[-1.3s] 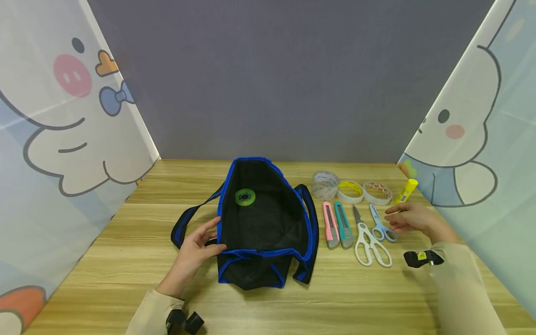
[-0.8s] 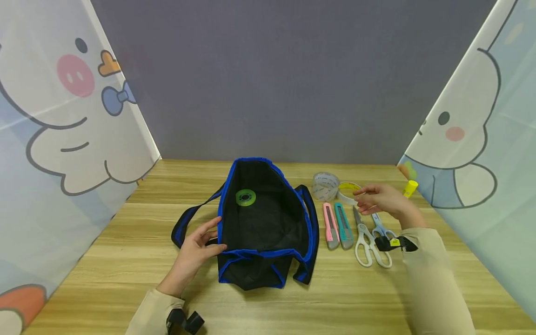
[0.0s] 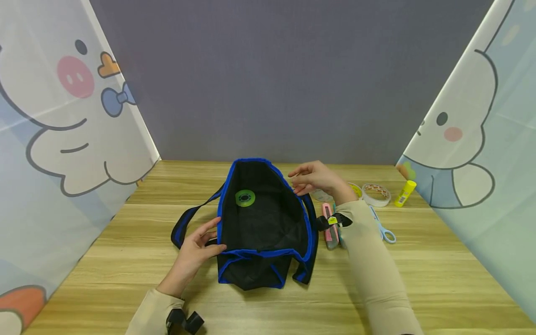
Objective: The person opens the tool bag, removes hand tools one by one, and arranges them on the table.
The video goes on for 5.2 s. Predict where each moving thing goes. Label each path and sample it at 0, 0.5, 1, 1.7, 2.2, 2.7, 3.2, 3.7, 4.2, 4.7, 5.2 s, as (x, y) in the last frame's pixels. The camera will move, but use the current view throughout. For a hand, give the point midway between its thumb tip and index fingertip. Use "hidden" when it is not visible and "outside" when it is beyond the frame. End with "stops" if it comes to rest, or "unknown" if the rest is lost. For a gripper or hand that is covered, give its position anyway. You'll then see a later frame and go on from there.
small green tape roll: (245, 197) (245, 197) (245, 197) (245, 197) (245, 197) (246, 207) (247, 209) (248, 215) (250, 212) (253, 206) (265, 199)
right hand: (290, 180) (254, 187) (248, 195) (251, 198) (247, 203) (249, 205) (250, 204) (248, 210) (249, 207) (254, 200) (266, 192)

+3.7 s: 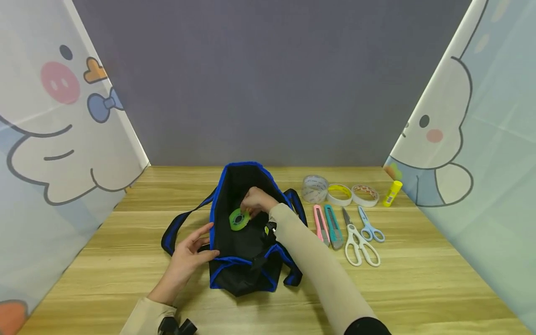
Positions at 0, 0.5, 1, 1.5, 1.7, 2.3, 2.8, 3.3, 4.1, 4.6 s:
small green tape roll: (240, 219) (242, 215) (245, 210) (256, 202) (263, 200) (299, 195) (338, 200) (358, 209) (383, 218) (384, 222)
right hand: (239, 214) (241, 210) (245, 204) (258, 195) (265, 193) (307, 188) (348, 195) (369, 205) (397, 221) (401, 225)

